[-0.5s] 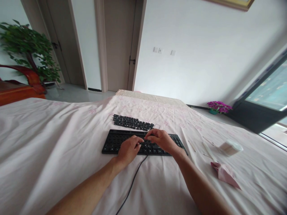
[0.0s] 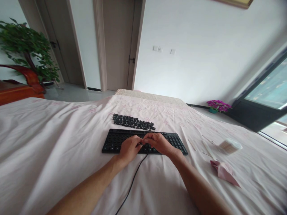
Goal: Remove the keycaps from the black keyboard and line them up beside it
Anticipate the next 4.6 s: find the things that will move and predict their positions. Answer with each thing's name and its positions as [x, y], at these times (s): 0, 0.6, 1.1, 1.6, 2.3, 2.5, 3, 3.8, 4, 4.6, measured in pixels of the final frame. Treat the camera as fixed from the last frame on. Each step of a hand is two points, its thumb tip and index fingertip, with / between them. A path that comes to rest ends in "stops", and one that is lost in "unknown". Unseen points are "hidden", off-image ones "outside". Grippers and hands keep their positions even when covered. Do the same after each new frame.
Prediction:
left hand: [141, 145]/[144, 144] [145, 147]/[146, 145] [146, 146]/[145, 146] [148, 144]/[146, 147] [149, 143]/[146, 147] [147, 142]/[146, 146] [142, 140]/[144, 132] [141, 137]/[143, 133] [141, 139]/[145, 136] [140, 139]/[145, 137]
right hand: [145, 140]/[143, 143] [150, 138]/[147, 142] [147, 139]/[145, 144] [148, 138]/[146, 144] [150, 138]/[147, 144] [149, 136]/[147, 142] [149, 134]/[145, 132] [144, 119]/[144, 119] [143, 117]/[143, 117] [142, 118]/[142, 118]

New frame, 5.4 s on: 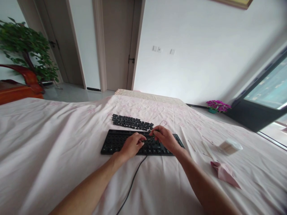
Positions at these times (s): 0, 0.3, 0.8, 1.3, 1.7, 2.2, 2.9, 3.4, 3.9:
small metal prying tool: [153, 138] hidden hidden hidden hidden [149, 134] [144, 113] hidden hidden
small black keycap: hidden hidden hidden hidden [150, 139] [146, 132] [143, 119] stops
left hand: [142, 144]/[147, 141] [143, 147]/[149, 144] [148, 147]/[149, 148] [151, 147]/[150, 147] [147, 144]/[150, 139] [146, 141]/[145, 129] [143, 139]/[147, 134] [143, 140]/[148, 136] [143, 140]/[148, 136]
right hand: [154, 132]/[151, 132] [154, 137]/[150, 143] [151, 142]/[149, 148] [155, 143]/[153, 148] [156, 139]/[151, 140] [148, 139]/[147, 139] [145, 119]/[145, 119] stops

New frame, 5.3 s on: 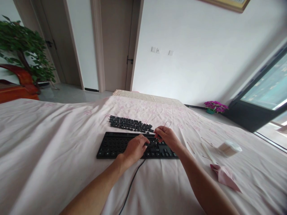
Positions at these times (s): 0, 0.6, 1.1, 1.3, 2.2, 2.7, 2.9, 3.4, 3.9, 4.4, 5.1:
long black keycap: hidden hidden hidden hidden hidden [148, 140] [150, 138] [151, 122] [146, 121] stops
left hand: [145, 147]/[150, 144] [153, 153]/[154, 146] [156, 152]/[153, 147] [155, 150]/[153, 148] [152, 145]/[152, 144] [149, 145]/[149, 138] [148, 144]/[149, 137] [138, 139]/[140, 136] [136, 142]/[137, 141] stops
right hand: [156, 129]/[155, 133] [156, 144]/[156, 144] [156, 147]/[155, 146] [155, 146]/[154, 145] [151, 141]/[151, 143] [157, 134]/[153, 132] [154, 137]/[152, 139] [155, 122]/[155, 123] [149, 121]/[149, 120] stops

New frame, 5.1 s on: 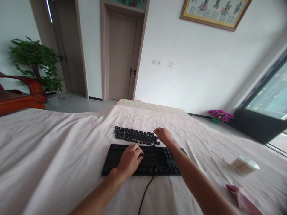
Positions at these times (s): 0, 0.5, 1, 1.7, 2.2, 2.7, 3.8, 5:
small metal prying tool: hidden [166, 139] [132, 160] [115, 155] [104, 153] [104, 157] [123, 150] hidden
left hand: [142, 157]/[143, 156] [131, 151]/[133, 151] [106, 156]/[110, 153] [104, 165]/[108, 162] [105, 169]/[104, 168] [105, 169]/[104, 170] [108, 165]/[110, 162] [107, 152]/[108, 144]
right hand: [155, 131]/[155, 133] [163, 133]/[156, 139] [133, 153]/[133, 151] [107, 161]/[108, 161] [100, 164]/[101, 165] [98, 168]/[100, 169] [111, 159]/[110, 159] [123, 125]/[123, 126]

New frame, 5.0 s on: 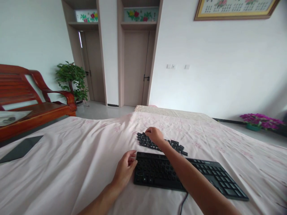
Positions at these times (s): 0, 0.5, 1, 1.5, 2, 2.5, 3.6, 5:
small metal prying tool: hidden hidden hidden [150, 164] [158, 161] [143, 180] [149, 166] [159, 159]
left hand: [137, 160]/[136, 152] [135, 160]/[137, 153] [134, 160]/[137, 154] [139, 170]/[144, 166] [141, 184]/[145, 176] [143, 180]/[142, 182] [144, 181]/[145, 181] [137, 170]/[142, 169]
right hand: [147, 133]/[147, 134] [144, 130]/[143, 131] [142, 127]/[142, 129] [150, 152]/[147, 156] [144, 168]/[145, 173] [134, 181]/[137, 182] [137, 172]/[141, 178] [148, 169]/[145, 174]

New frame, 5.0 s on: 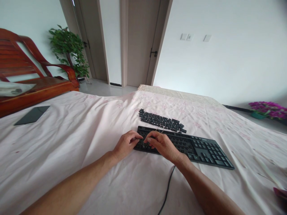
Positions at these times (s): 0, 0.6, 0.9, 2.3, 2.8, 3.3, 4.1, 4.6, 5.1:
small metal prying tool: [159, 132] [157, 133] [155, 135] [165, 136] [153, 151] hidden hidden hidden hidden
small black keycap: hidden hidden hidden hidden hidden [141, 134] [149, 110] [146, 111] [146, 110]
left hand: [138, 140]/[143, 139] [137, 140]/[143, 140] [137, 140]/[143, 139] [147, 148]/[145, 147] [143, 142]/[144, 138] [144, 138]/[141, 130] [137, 131]/[136, 124] [137, 131]/[138, 126] [137, 131]/[138, 126]
right hand: [148, 139]/[145, 143] [148, 138]/[145, 143] [149, 136]/[148, 134] [151, 141]/[150, 144] [147, 144]/[142, 143] [147, 137]/[143, 136] [152, 109]/[151, 109] [149, 110]/[148, 110] [149, 103]/[148, 107]

